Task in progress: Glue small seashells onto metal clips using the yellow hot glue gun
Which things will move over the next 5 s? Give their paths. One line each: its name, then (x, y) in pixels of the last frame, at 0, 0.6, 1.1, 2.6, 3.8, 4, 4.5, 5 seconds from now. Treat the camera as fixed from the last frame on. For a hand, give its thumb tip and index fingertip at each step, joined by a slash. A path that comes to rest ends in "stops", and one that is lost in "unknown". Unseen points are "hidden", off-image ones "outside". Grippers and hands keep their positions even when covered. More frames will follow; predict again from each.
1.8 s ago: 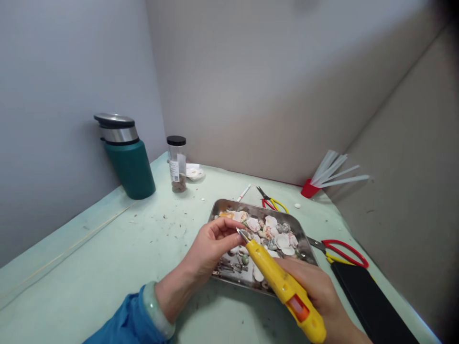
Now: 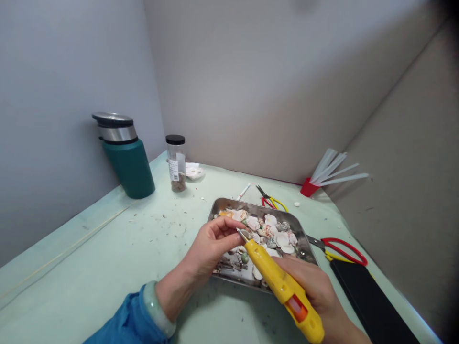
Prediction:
yellow hot glue gun: (282, 286) (283, 287) (282, 286) (279, 247) stops
left hand: (249, 236)/(246, 228) (241, 228)/(240, 223) (248, 235)/(246, 229) (238, 229)/(238, 222) (242, 233)/(241, 225) (243, 234)/(241, 225) (241, 229)/(240, 226) (239, 226)/(244, 227)
right hand: (275, 292)/(266, 276) (277, 294)/(267, 274) (275, 289)/(265, 272) (246, 238)/(243, 241) (245, 233)/(257, 252) (245, 232)/(257, 251) (252, 227)/(254, 242) (249, 237)/(243, 216)

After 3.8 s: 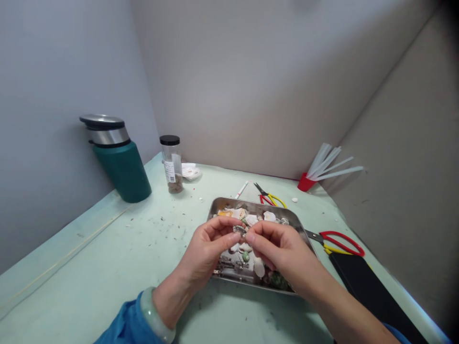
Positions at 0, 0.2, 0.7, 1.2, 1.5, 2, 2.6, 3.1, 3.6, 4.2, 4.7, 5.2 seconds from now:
right hand: (245, 232)/(258, 251) (245, 232)/(258, 250) (252, 226)/(254, 241) (250, 237)/(242, 216) (250, 238)/(240, 218) (249, 239)/(241, 223) (248, 239)/(241, 223) (249, 240)/(242, 225) (247, 240)/(242, 226) (250, 240)/(243, 218) (251, 238)/(245, 220) (252, 238)/(245, 223)

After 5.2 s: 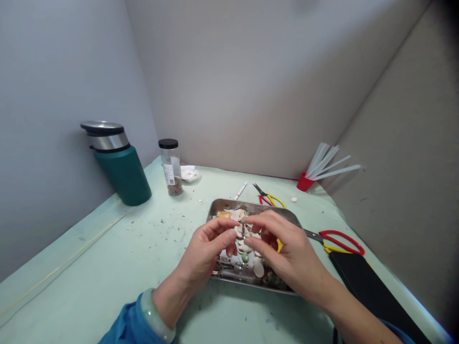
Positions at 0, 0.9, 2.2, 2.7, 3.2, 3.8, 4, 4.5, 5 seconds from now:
metal clip with seashell: (242, 230) (240, 228) (180, 222) (178, 212) (179, 219) stops
left hand: (239, 231)/(239, 227) (240, 233)/(241, 228) (169, 224)/(180, 213) (178, 217)/(182, 211) (171, 229)/(172, 233) (204, 247)/(209, 248) (221, 254)/(227, 257) (229, 243)/(232, 246) (235, 245)/(238, 235)
right hand: (249, 238)/(242, 224) (267, 222)/(253, 231) outside outside outside outside outside outside outside

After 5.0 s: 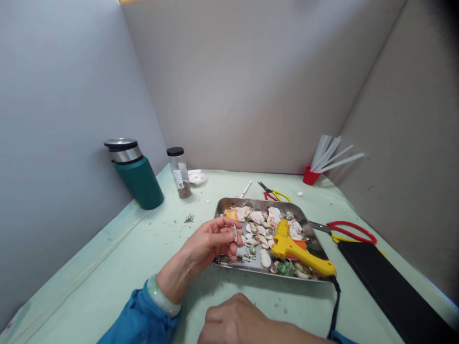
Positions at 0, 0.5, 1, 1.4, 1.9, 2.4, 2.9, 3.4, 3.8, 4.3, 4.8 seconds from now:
metal clip: (235, 234) (228, 231) hidden hidden hidden hidden (237, 227) (241, 224) (240, 227) (234, 226) (235, 228)
left hand: (238, 234)/(241, 226) (230, 230)/(236, 225) (226, 235)/(232, 243) (224, 240)/(227, 245) (220, 244)/(223, 250) (222, 239)/(229, 243) (234, 222)/(231, 220) (237, 228)/(237, 225) (235, 227)/(237, 228) stops
right hand: outside outside outside outside outside outside (249, 238)/(241, 235) (249, 223)/(250, 236) (248, 223)/(252, 241) (271, 232)/(269, 230) (295, 248)/(289, 235)

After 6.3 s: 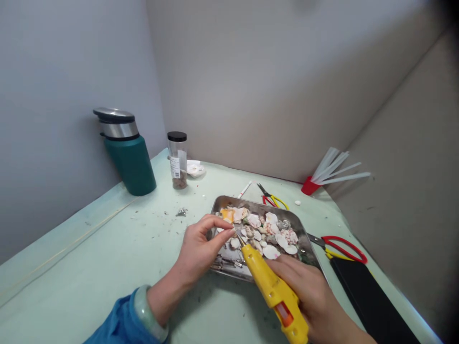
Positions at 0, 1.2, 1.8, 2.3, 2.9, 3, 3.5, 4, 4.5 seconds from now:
yellow hot glue gun: (275, 290) (276, 287) (275, 286) (278, 281) (274, 286) (272, 285) (277, 287) (274, 287) (291, 270)
right hand: (270, 299)/(261, 273) (270, 295)/(263, 267) (270, 293)/(262, 268) (274, 290)/(266, 268) (269, 294)/(261, 269) (268, 294)/(262, 270) (272, 293)/(264, 266) (268, 294)/(260, 270) (278, 279)/(275, 264)

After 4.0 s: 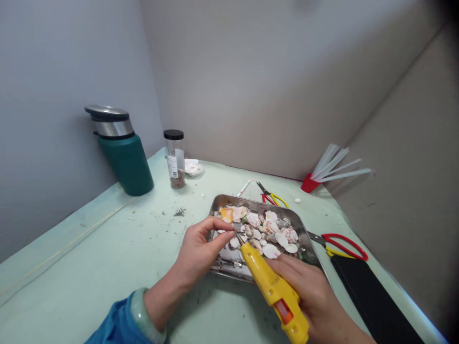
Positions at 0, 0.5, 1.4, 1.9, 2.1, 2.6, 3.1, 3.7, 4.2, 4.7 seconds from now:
yellow hot glue gun: (274, 289) (292, 270) (293, 255) (291, 260) (293, 259) (293, 263) (279, 280) (269, 286) (269, 286) (272, 283)
right hand: (268, 295)/(260, 270) (278, 279)/(275, 264) (281, 266)/(277, 271) (278, 275)/(277, 276) (279, 274)/(277, 276) (277, 276)/(282, 280) (274, 286)/(270, 268) (269, 288)/(269, 269) stops

